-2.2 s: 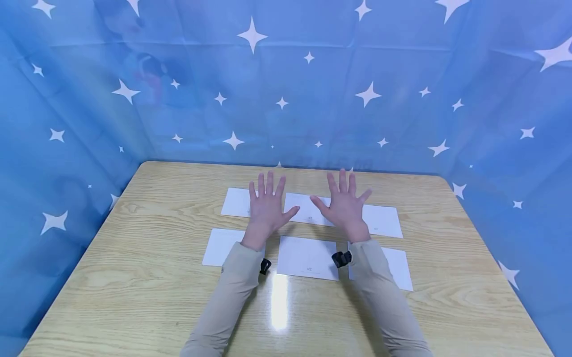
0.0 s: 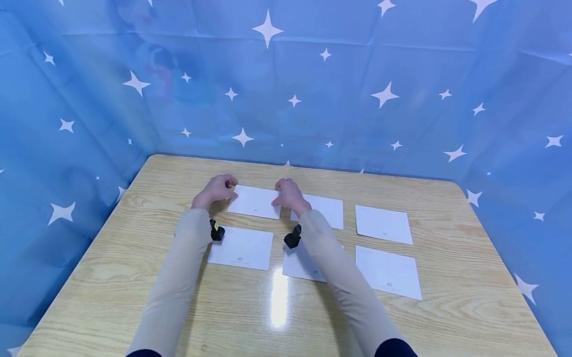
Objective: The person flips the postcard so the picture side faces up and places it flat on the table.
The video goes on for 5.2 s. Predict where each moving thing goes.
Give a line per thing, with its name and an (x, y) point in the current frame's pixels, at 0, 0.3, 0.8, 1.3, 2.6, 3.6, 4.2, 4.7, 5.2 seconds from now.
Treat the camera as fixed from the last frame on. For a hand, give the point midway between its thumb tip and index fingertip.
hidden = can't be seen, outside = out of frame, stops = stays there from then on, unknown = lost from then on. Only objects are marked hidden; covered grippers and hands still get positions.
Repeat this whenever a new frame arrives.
red postcard with large characters and white back: (256, 202) (256, 203) (256, 200) (257, 197) (257, 188) stops
left hand: (243, 190) (243, 191) (241, 190) (239, 188) (238, 182) (240, 180) (239, 178) (238, 180) (237, 182)
right hand: (280, 195) (281, 198) (284, 198) (289, 194) (290, 185) (291, 184) (290, 184) (289, 186) (287, 188)

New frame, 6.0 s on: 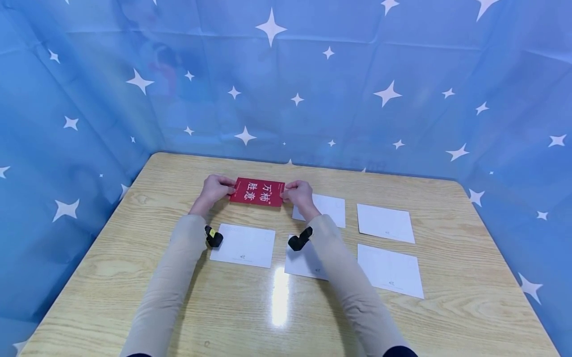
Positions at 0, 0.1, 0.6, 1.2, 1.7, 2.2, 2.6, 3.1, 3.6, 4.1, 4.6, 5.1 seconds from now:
left hand: (241, 186) (241, 186) (242, 189) (242, 194) (240, 192) (252, 187) (268, 189) (290, 189) (306, 192) (308, 197) stops
right hand: (290, 191) (290, 192) (287, 196) (289, 199) (289, 198) (305, 191) (321, 191) (338, 196) (349, 199) (350, 204) stops

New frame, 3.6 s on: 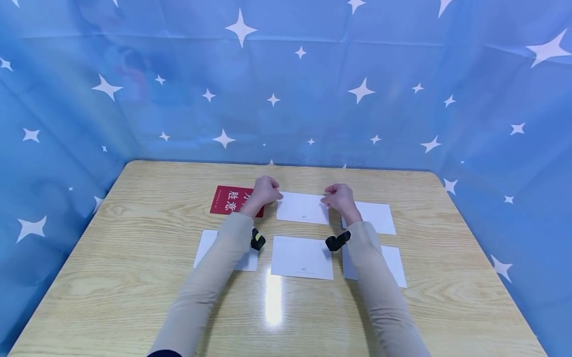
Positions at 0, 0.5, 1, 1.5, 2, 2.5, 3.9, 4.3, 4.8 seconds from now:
red postcard with small text and white back: (303, 208) (303, 208) (303, 208) (304, 208) (303, 207) (304, 205) (306, 191) stops
right hand: (331, 196) (332, 200) (331, 202) (330, 201) (331, 200) (334, 202) (341, 190) stops

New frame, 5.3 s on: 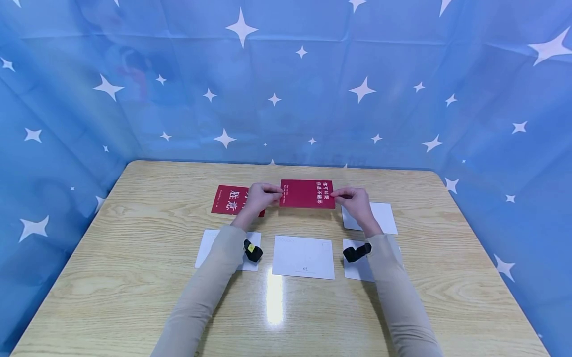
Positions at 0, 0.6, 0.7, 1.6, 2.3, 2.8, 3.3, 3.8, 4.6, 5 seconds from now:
red postcard with small text and white back: (307, 194) (305, 198) (305, 199) (304, 206) stops
left hand: (289, 193) (287, 193) (288, 194) (290, 211) (291, 205) (291, 204) (322, 202) (348, 208) (355, 209) (354, 209)
right hand: (341, 196) (337, 196) (337, 198) (334, 206) (334, 208) (338, 206) (367, 202) (393, 207) (403, 211) (402, 214)

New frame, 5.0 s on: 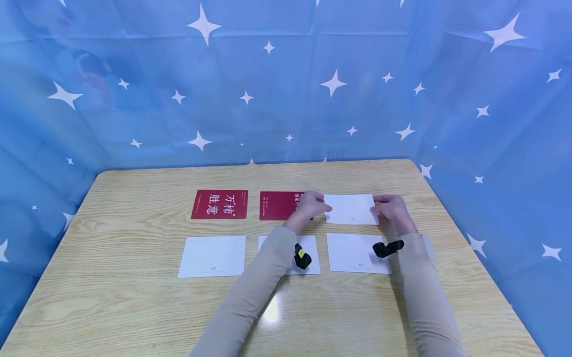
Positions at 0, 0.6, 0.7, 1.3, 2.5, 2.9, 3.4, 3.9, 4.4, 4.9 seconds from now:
blue postcard with white back: (350, 209) (354, 206) (354, 205) (356, 202) (355, 196) (355, 195) (354, 200) (354, 203) stops
right hand: (381, 204) (386, 202) (387, 201) (389, 197) (389, 193) (390, 194) (387, 203) (387, 205) stops

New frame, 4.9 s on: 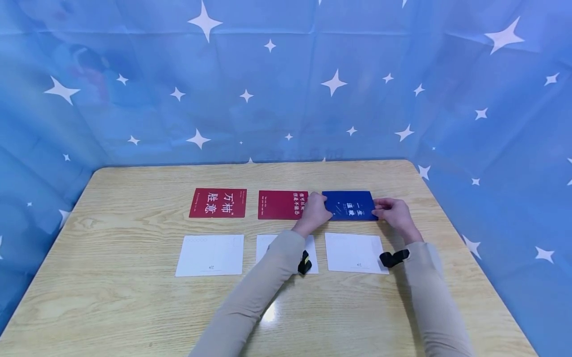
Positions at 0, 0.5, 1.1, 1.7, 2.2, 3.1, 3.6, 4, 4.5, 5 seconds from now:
left hand: (335, 205) (336, 211) (320, 196) (288, 193) (265, 197) (224, 211) (199, 226) (189, 238) stops
right hand: (382, 206) (379, 209) (381, 202) (360, 198) (334, 198) (280, 212) (256, 227) (249, 238) stops

